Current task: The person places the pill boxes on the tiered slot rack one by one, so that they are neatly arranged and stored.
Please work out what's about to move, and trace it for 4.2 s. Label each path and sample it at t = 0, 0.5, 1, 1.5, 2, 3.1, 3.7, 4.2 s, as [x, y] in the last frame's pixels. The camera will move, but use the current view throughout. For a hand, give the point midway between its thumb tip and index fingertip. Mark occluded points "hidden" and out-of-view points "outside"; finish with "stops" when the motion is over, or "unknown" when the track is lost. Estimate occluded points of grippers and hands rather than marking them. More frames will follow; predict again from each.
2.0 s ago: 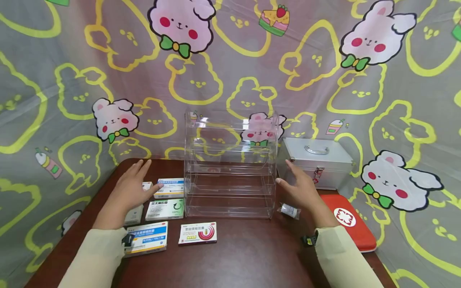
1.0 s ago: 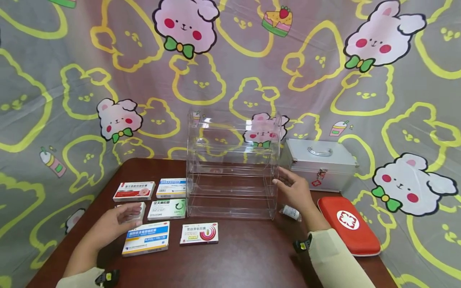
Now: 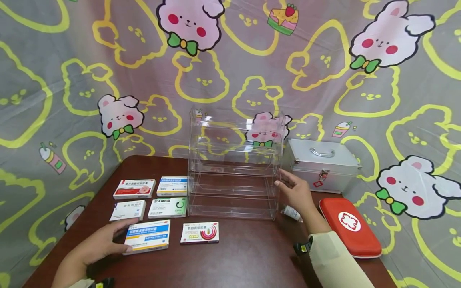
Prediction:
large white and blue pill box with yellow stripe: [147, 238] [146, 237] [145, 235] [147, 222] [159, 172] [234, 105] [249, 110] [257, 116]
left hand: [136, 234] [137, 235] [134, 229] [131, 215] [138, 169] [219, 99] [234, 102] [242, 107]

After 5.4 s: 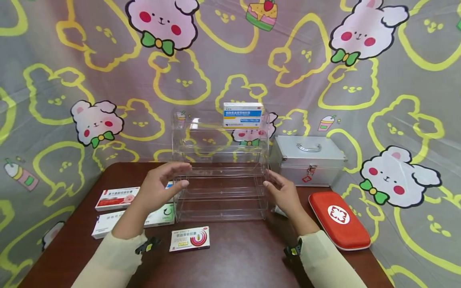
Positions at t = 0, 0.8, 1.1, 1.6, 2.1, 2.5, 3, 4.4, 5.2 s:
white pill box with red swirl: [190, 238] [190, 238] [190, 238] [190, 238] [191, 238] [190, 238] [190, 241] [197, 213] [197, 100]
left hand: [189, 174] [180, 226] [180, 231] [179, 240] [178, 244] [178, 243] [176, 245] [182, 199] [177, 96]

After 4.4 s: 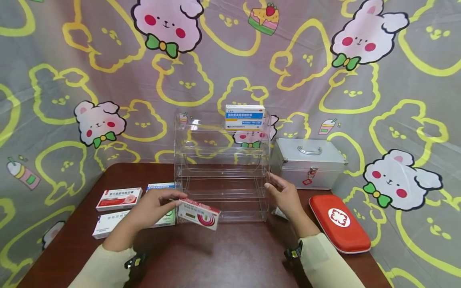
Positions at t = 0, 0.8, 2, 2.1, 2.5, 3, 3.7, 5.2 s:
white pill box with red swirl: [198, 214] [200, 101] [200, 119] stops
left hand: [183, 200] [180, 97] [185, 110] [184, 110] [176, 107] [141, 160] [108, 211] [104, 223]

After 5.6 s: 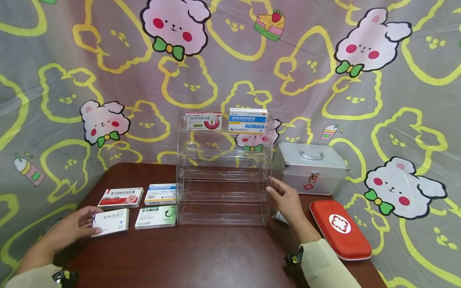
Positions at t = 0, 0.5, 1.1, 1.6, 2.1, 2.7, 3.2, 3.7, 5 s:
small plain white pill box: [111, 222] [111, 222] [119, 199] [163, 157] [208, 139] [236, 139] [241, 140] [248, 142] [250, 145]
left hand: [101, 221] [99, 218] [107, 198] [147, 156] [195, 138] [226, 134] [231, 136] [238, 137] [236, 139]

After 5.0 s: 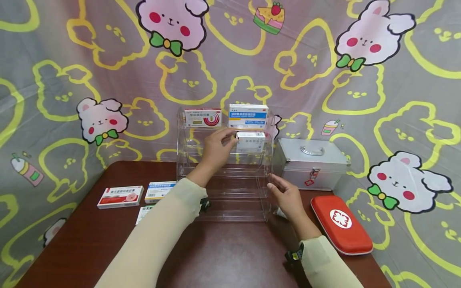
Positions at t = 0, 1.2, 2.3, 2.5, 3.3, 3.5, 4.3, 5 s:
white and green pill box: [144, 214] [144, 214] [156, 215] [156, 215] [156, 215] [156, 216] [154, 216] [146, 189]
left hand: [237, 135] [156, 204] [145, 217] [144, 217] [144, 216] [144, 215] [137, 211] [126, 187]

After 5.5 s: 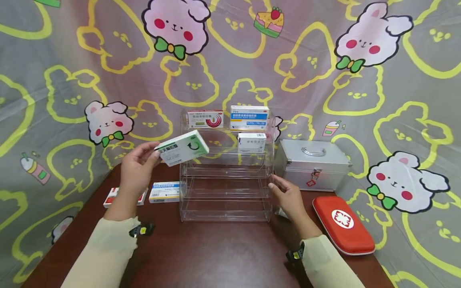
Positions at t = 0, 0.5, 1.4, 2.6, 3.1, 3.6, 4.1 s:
white and green pill box: [181, 149] [211, 133] [215, 139] stops
left hand: [159, 148] [192, 125] [198, 130] [167, 139] [123, 183] [113, 192] [116, 192]

